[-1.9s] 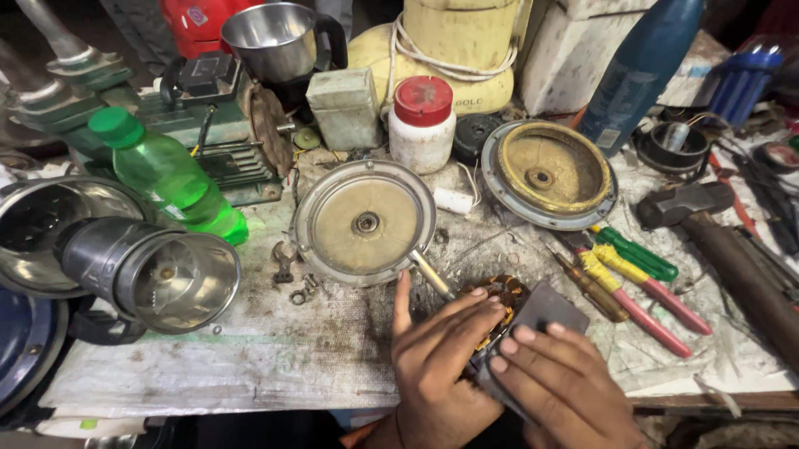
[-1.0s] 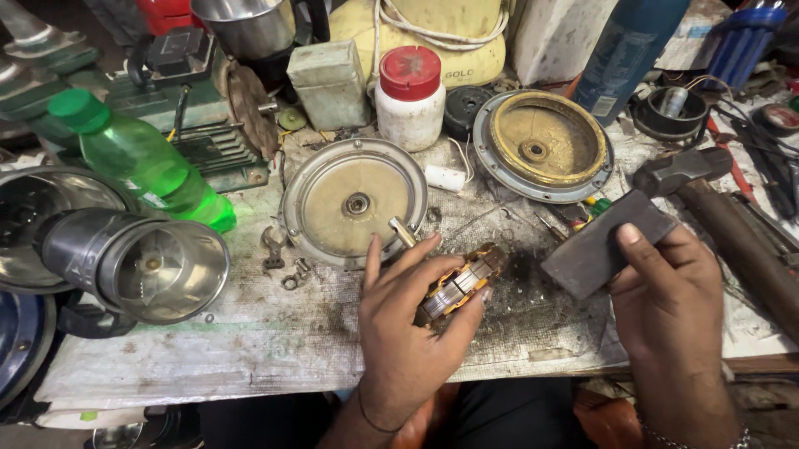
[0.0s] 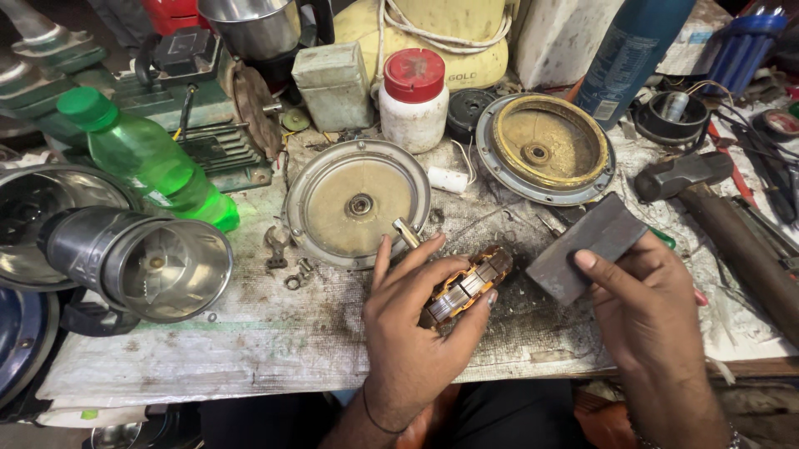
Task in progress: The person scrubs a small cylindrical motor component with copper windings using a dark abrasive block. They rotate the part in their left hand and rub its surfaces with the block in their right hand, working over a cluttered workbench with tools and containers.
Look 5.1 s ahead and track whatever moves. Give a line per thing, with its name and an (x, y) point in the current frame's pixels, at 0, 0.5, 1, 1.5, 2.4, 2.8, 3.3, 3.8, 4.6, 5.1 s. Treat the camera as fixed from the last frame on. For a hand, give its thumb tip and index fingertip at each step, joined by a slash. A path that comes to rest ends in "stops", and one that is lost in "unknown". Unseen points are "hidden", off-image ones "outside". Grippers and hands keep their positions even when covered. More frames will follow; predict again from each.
copper-wound motor stator with shaft: (466, 287) (465, 287) (469, 287) (470, 288) (487, 299) stops
dark gray abrasive block: (586, 248) (579, 255) (577, 274) (580, 265) (545, 296) (531, 303) (544, 307) (574, 297) (589, 262) (550, 302)
left hand: (483, 296)/(462, 267) (481, 296)/(462, 265) (484, 298)/(465, 266) (488, 299)/(468, 269) (505, 308)/(486, 288) (495, 310)/(487, 288) (500, 313)/(493, 292) (508, 304)/(489, 287) (513, 302)/(488, 283) (504, 310)/(490, 286)
right hand: (588, 257)/(592, 230) (580, 263)/(586, 230) (573, 276)/(587, 221) (571, 280)/(593, 236) (522, 322)/(531, 290) (515, 326)/(523, 299) (523, 334)/(533, 295) (549, 331)/(564, 289) (573, 293)/(579, 254) (524, 328)/(536, 292)

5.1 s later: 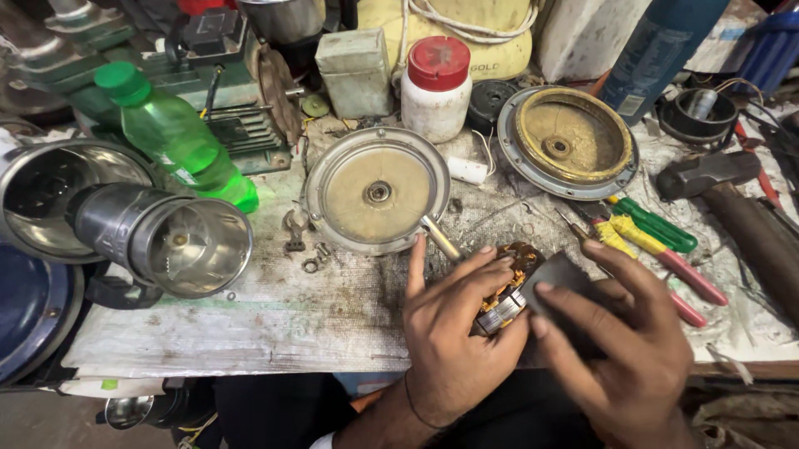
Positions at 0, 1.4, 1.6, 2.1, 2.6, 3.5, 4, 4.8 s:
dark gray abrasive block: (564, 297) (542, 305) (556, 281) (549, 286) (547, 293) (545, 282) (553, 284) (529, 316)
right hand: (536, 322)/(551, 286) (540, 317)/(543, 291) (534, 310)/(542, 283) (540, 308)/(543, 279) (540, 317)/(543, 289) (536, 314)/(539, 287) (529, 316)/(535, 288) (525, 330)/(531, 318)

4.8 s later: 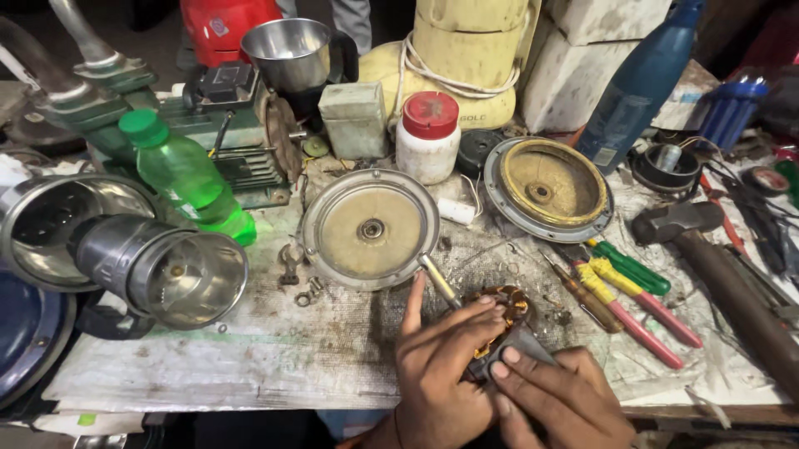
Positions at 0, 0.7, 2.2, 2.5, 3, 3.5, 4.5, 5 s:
copper-wound motor stator with shaft: (498, 327) (500, 324) (477, 333) (488, 328) (493, 331) stops
dark gray abrasive block: (517, 355) (526, 341) (548, 332) (552, 324) (538, 324) (535, 333) (528, 351) (541, 337)
left hand: (499, 348)/(499, 330) (513, 347)/(502, 330) (499, 348)/(481, 306) (508, 342)/(490, 305) (502, 338)/(497, 311) stops
right hand: (513, 369)/(518, 357) (511, 368)/(517, 348) (536, 340)/(539, 310) (536, 330)/(534, 295) (524, 358)/(529, 325) (524, 369)/(521, 341) (520, 370)/(520, 347) (530, 364)/(529, 342)

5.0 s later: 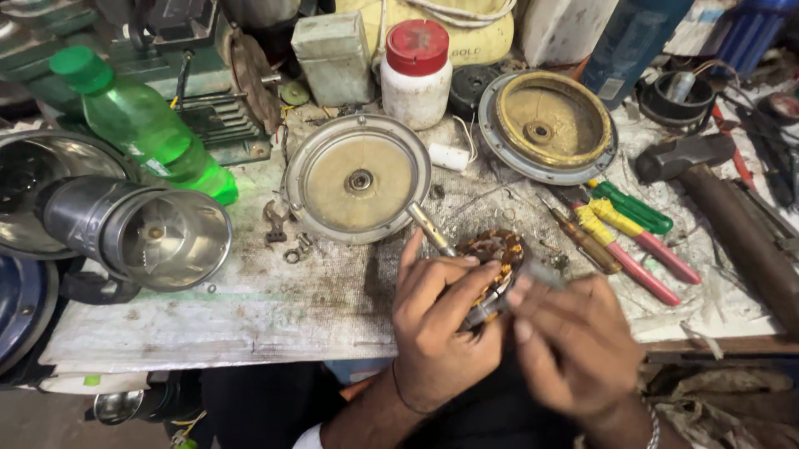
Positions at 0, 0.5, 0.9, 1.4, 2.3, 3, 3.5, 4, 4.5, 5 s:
copper-wound motor stator with shaft: (491, 277) (495, 275) (487, 277) (471, 266) (482, 271) (486, 273) (486, 272) (488, 274) (480, 262) (494, 268)
dark gray abrasive block: (537, 282) (528, 290) (559, 244) (597, 267) (544, 274) (570, 257) (582, 256) (608, 248) (553, 258) (534, 269)
left hand: (490, 292)/(496, 263) (509, 295)/(504, 269) (505, 286)/(488, 259) (487, 277)/(467, 245) (498, 293)/(485, 243) (500, 285)/(488, 246) (505, 286)/(489, 248) (509, 286)/(488, 248) (497, 275)/(477, 240) (496, 284)/(488, 249)
right hand: (526, 309)/(525, 287) (519, 314)/(521, 289) (562, 269)/(562, 248) (634, 232)/(593, 219) (527, 285)/(531, 250) (557, 279)/(557, 244) (578, 268)/(579, 241) (608, 258)/(610, 237) (547, 289)/(559, 260) (518, 304)/(520, 274)

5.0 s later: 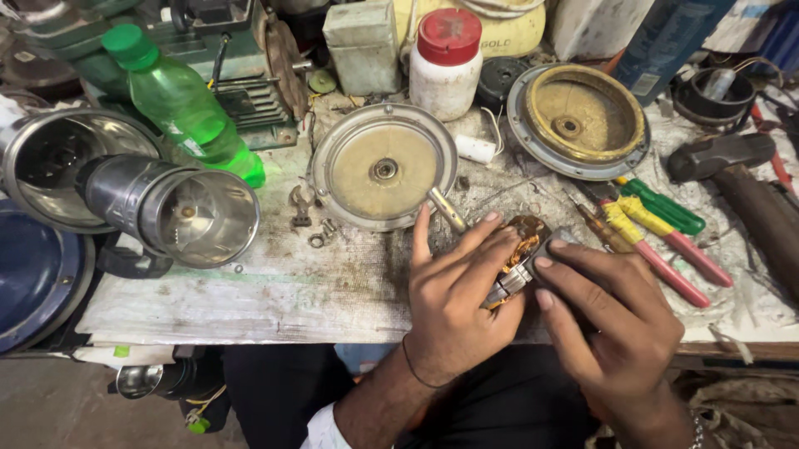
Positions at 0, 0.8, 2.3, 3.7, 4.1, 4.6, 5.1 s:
dark gray abrasive block: (557, 264) (555, 272) (566, 273) (558, 259) (542, 296) (538, 291) (527, 297)
left hand: (517, 278)/(511, 242) (521, 279)/(514, 244) (505, 289)/(519, 253) (506, 284)/(513, 251) (499, 281)/(514, 252) (500, 287)/(512, 253) (497, 278)/(511, 253)
right hand: (538, 299)/(542, 268) (529, 300)/(534, 278) (532, 315)/(539, 299) (527, 304)/(533, 293) (526, 310)/(533, 298) (521, 308)/(529, 290) (505, 315)/(511, 297)

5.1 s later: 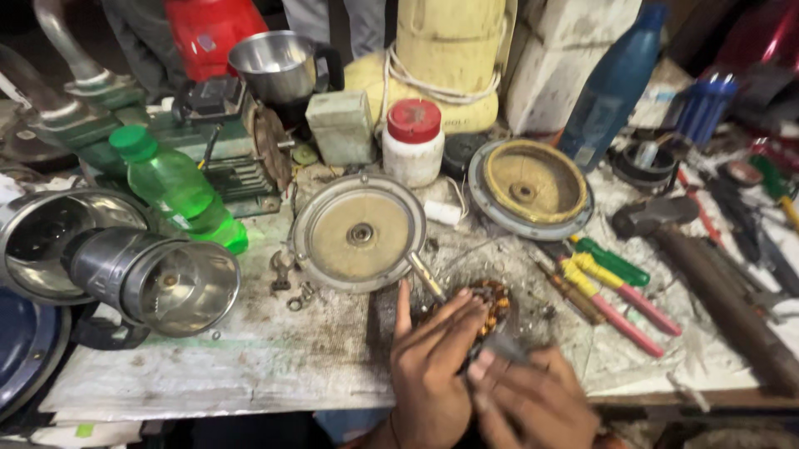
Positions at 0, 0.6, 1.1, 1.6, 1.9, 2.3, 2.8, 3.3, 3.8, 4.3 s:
dark gray abrasive block: (502, 353) (530, 311) (535, 293) (538, 334) (533, 314) (520, 324) (511, 335) (536, 294) (579, 332) (554, 304)
left hand: (473, 334)/(484, 309) (487, 344)/(483, 318) (499, 335)/(483, 304) (491, 335)/(477, 292) (486, 341)/(485, 300) (482, 332)/(486, 298) (478, 334)/(482, 300) (496, 338)/(482, 303) (492, 341)/(480, 302) (489, 335)/(474, 294)
right hand: (483, 373)/(486, 353) (505, 354)/(508, 333) (526, 313)/(525, 290) (518, 342)/(519, 314) (506, 353)/(507, 326) (504, 361)/(507, 335) (496, 362)/(499, 341) (520, 329)/(522, 313) (557, 325)/(563, 300) (539, 335)/(537, 308)

